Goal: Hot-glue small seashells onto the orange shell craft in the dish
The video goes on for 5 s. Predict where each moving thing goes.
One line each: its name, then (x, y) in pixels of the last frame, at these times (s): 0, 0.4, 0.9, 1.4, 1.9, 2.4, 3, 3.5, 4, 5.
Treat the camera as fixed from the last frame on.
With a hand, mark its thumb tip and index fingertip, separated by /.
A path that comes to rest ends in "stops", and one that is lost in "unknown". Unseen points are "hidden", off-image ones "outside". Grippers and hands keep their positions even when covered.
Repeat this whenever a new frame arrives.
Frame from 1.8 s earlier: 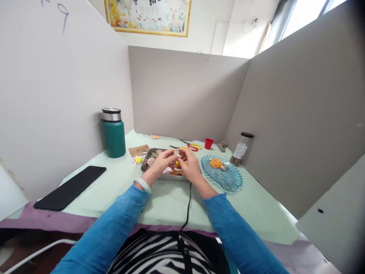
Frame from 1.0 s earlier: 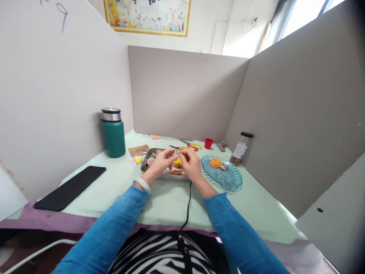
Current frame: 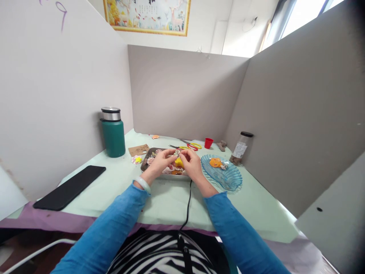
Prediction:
left hand: (180, 157)/(179, 152) (180, 158)/(179, 152) (178, 151)/(177, 154) (177, 150)/(175, 157) (180, 154)/(177, 156) (181, 162)/(181, 154) (180, 157)/(177, 156) (180, 157)/(178, 156) (181, 162)/(180, 156) (181, 160)/(180, 158)

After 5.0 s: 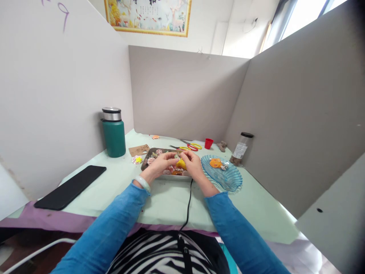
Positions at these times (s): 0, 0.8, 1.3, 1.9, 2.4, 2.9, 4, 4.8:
left hand: (182, 160)/(180, 158) (181, 158)/(179, 156) (178, 151)/(175, 158) (180, 158)/(179, 155) stops

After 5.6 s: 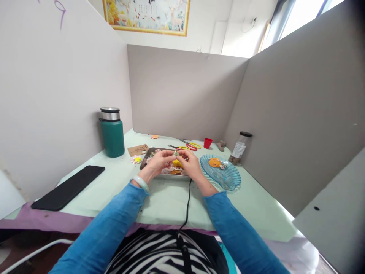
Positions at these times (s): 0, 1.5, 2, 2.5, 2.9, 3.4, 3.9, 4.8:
yellow hot glue gun: (177, 163) (177, 163) (177, 163) (177, 163) (177, 163) (177, 163) (180, 161) (195, 149)
small gray-green seashell: (176, 154) (226, 162) stops
left hand: (178, 158)/(176, 154) (177, 155)/(174, 156) (177, 155)/(174, 156) (177, 155)/(174, 156) (177, 155)/(174, 156) (168, 148)/(167, 150) (159, 146)/(158, 150) (160, 159)/(161, 158)
right hand: (177, 156)/(177, 155) (227, 162)/(226, 161) (231, 163)/(226, 160) (226, 161)/(226, 162) (227, 162)/(224, 160) (214, 152)/(212, 152) (183, 163)/(183, 158) (186, 152)/(189, 156)

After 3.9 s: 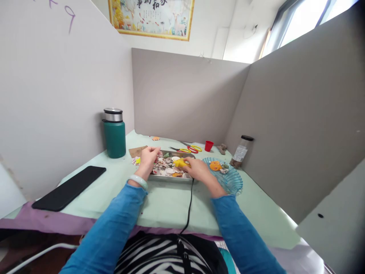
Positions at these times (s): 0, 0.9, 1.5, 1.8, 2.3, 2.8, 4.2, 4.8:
yellow hot glue gun: (182, 164) (198, 152) stops
left hand: (161, 148)/(159, 152) (161, 161)/(162, 160) (164, 165)/(168, 166) (168, 161)/(171, 162) (155, 164)/(159, 165) (156, 160)/(159, 160) (174, 166)/(171, 168) (163, 169)/(165, 168)
right hand: (184, 166)/(184, 161) (187, 155)/(190, 159) (186, 156)/(188, 158) stops

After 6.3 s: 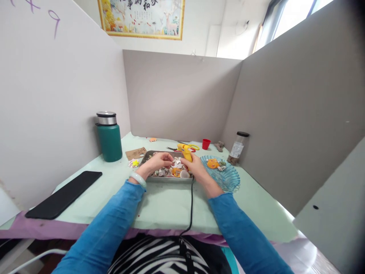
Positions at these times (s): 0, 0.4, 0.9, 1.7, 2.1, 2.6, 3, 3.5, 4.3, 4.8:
small white seashell: hidden hidden hidden hidden hidden hidden (176, 159) (179, 161) (172, 150) (169, 148)
left hand: (174, 165)/(173, 162) (175, 163)/(174, 162) (161, 158)/(163, 158) (168, 162)/(171, 158) (170, 167)/(171, 164) (174, 171)/(176, 172) (178, 161)/(174, 162) (182, 163)/(178, 161) (173, 151)/(170, 151) (170, 149)/(168, 150)
right hand: (180, 158)/(182, 156) (176, 160)/(179, 156) (179, 164)/(180, 159) (179, 164)/(179, 159) (178, 168)/(178, 163) unknown

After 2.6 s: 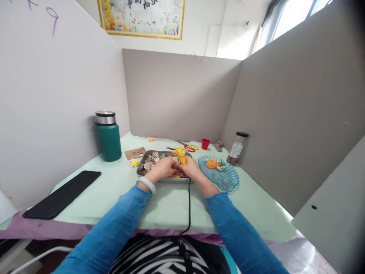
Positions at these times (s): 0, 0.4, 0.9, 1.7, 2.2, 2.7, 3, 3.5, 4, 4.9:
small white seashell: hidden (175, 159) (178, 160) (171, 149) (168, 148) stops
left hand: (174, 171)/(175, 171) (177, 160)/(173, 161) (181, 163)/(177, 161) (173, 151)/(169, 151) (169, 149)/(167, 149) stops

